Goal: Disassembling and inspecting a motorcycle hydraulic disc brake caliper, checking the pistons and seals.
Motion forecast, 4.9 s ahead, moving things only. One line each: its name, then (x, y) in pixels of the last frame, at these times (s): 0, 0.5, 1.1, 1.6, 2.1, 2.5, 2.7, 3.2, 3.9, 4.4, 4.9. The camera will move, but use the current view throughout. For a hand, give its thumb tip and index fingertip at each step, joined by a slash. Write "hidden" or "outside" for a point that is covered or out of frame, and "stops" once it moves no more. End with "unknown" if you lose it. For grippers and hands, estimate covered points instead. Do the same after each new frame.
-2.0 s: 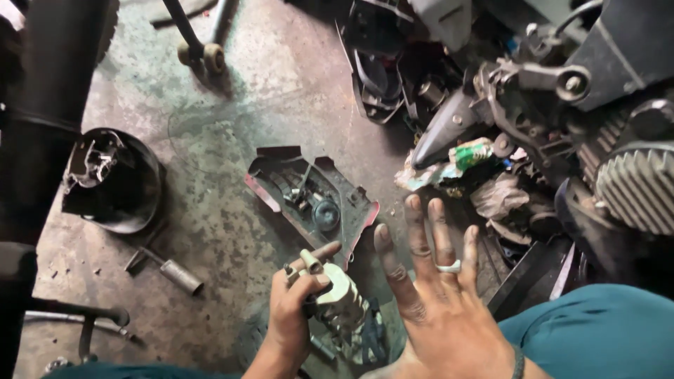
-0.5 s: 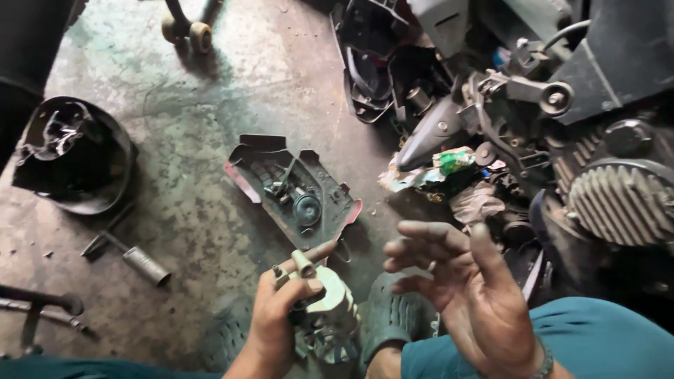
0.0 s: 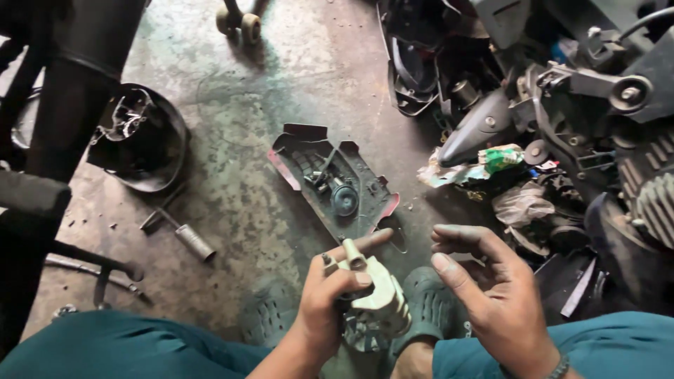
beige metal brake caliper: (373, 292) (380, 301) (381, 300) (386, 302) (384, 298) (378, 302) (374, 300) (372, 290) (368, 280) (371, 278) (368, 283)
thin metal wire pick: (397, 245) hidden hidden (418, 251) (406, 252) (404, 262) (403, 261) (409, 253) (386, 243) (388, 246) (395, 250)
left hand: (357, 278)/(386, 234) (367, 285)/(397, 243) (368, 280)/(394, 252) (357, 274)/(392, 257) (348, 271)/(395, 256) (342, 270)/(390, 259) (345, 271)/(390, 257) (354, 252)/(386, 252) (360, 256)/(371, 251) (363, 254)/(371, 249) (354, 247)/(375, 254)
right hand: (440, 261)/(436, 236) (414, 278)/(411, 257) (430, 262)/(418, 236) (458, 283)/(438, 254) (444, 293)/(426, 263) (447, 306)/(421, 271) (466, 310)/(419, 266) (467, 293)/(423, 251) (428, 272)/(398, 247) (418, 271)/(404, 248) (426, 265)/(411, 244)

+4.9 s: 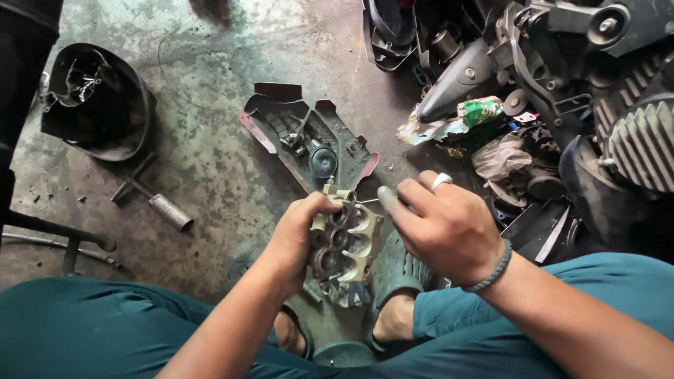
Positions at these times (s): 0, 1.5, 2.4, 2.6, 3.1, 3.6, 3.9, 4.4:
beige metal brake caliper: (345, 238) (332, 210) hidden hidden (312, 245) hidden hidden hidden
thin metal wire pick: (370, 200) (388, 186) hidden hidden hidden (367, 180) (369, 178) (364, 180)
left hand: (329, 202)/(351, 209) (330, 205)/(326, 174) (355, 265)/(346, 230) (355, 265)/(343, 213) (355, 250)/(344, 230) (348, 253)/(339, 239) (343, 254)/(340, 244) (347, 252)/(335, 219)
right hand: (401, 213)/(385, 192) (415, 195)/(410, 183) (376, 188)/(376, 182) (378, 186)/(379, 180) (367, 168)/(375, 162) (375, 188)/(375, 181) (380, 194)/(378, 185) (366, 190)/(371, 189)

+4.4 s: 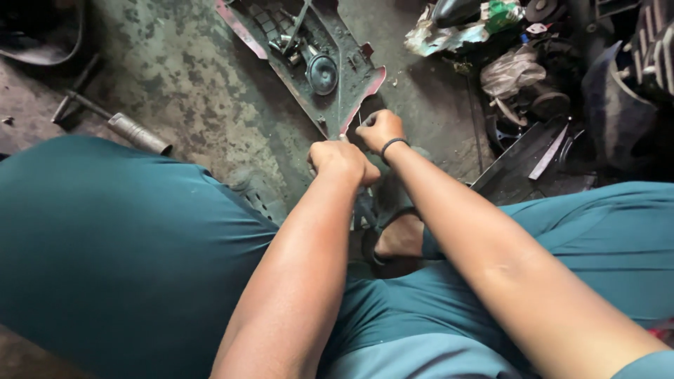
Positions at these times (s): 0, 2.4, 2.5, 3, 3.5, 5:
beige metal brake caliper: hidden hidden hidden hidden (363, 174) (397, 58)
thin metal wire pick: (359, 119) hidden hidden hidden hidden (422, 59)
left hand: (360, 177)/(342, 151) (364, 186)/(349, 180) (361, 183)/(349, 177) (364, 183)/(349, 176) (379, 174)/(356, 154) (393, 52)/(393, 37)
right hand: (361, 129)/(365, 129) outside outside (427, 13)/(417, 5) outside (464, 79)/(438, 56)

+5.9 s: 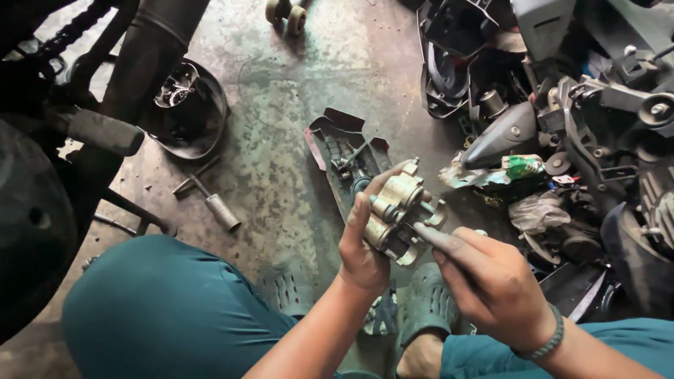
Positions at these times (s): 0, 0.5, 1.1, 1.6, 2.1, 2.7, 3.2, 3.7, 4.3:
beige metal brake caliper: (401, 216) (394, 213) (393, 212) (386, 219) (389, 224) (439, 193) (461, 211) (489, 233) (422, 253)
thin metal wire pick: (411, 224) (409, 227) (402, 226) (394, 232) (406, 250) hidden hidden hidden hidden
left hand: (355, 195)/(405, 167) (344, 192)/(401, 162) (353, 186)/(398, 170) (346, 188)/(392, 183) (344, 198)/(397, 182) (415, 189)/(428, 192) (450, 197)/(451, 185) (465, 222)/(481, 200) (395, 233)/(424, 205)
right hand: (441, 261)/(421, 228) (439, 264)/(421, 232) (437, 265)/(411, 232) (430, 267)/(403, 233) (424, 274)/(408, 241) (459, 257)/(435, 246) unknown

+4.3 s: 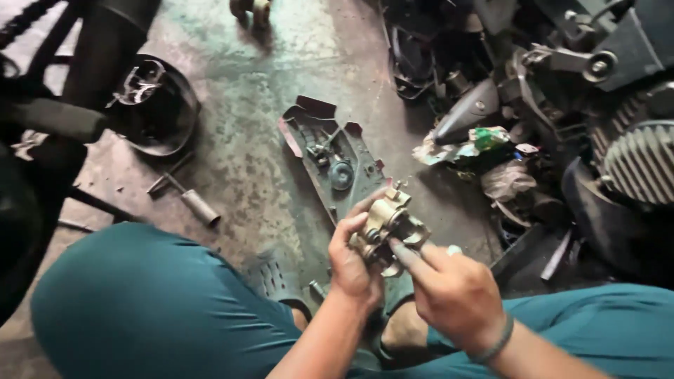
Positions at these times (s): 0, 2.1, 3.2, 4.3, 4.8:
beige metal brake caliper: (389, 232) (365, 251) (388, 246) (380, 269) (389, 280)
left hand: (360, 215)/(387, 186) (342, 199)/(376, 215) (369, 240)/(401, 202) (297, 285)/(403, 219) (333, 317)/(408, 227)
right hand: (419, 266)/(396, 241) (411, 275)/(391, 249) (446, 287)/(427, 257) (442, 336)/(420, 290) (439, 336)/(423, 311)

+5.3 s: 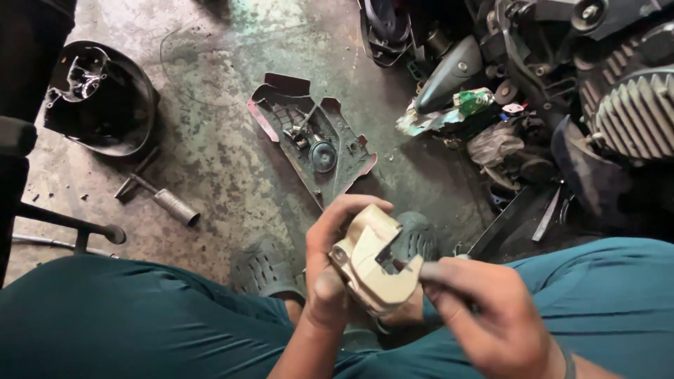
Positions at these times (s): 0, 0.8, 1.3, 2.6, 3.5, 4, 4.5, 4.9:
beige metal brake caliper: (376, 261) (385, 259) (400, 238) (381, 234) (383, 254) (369, 246) (375, 247) (382, 254)
thin metal wire pick: hidden hidden hidden (405, 248) (414, 241) (383, 229) (393, 236) (411, 243)
left hand: (327, 288)/(381, 204) (353, 300)/(381, 207) (400, 265)/(388, 189) (355, 220)/(394, 176) (386, 225)/(407, 209) (369, 212)/(384, 208) (368, 216)/(393, 201) (377, 218)/(395, 202)
right hand: (437, 296)/(419, 275) (417, 300)/(409, 289) (448, 260)/(423, 255) (426, 267)/(405, 236) (433, 236)/(409, 241) (407, 259)/(389, 243) (422, 240)/(399, 231) (428, 241)/(405, 240)

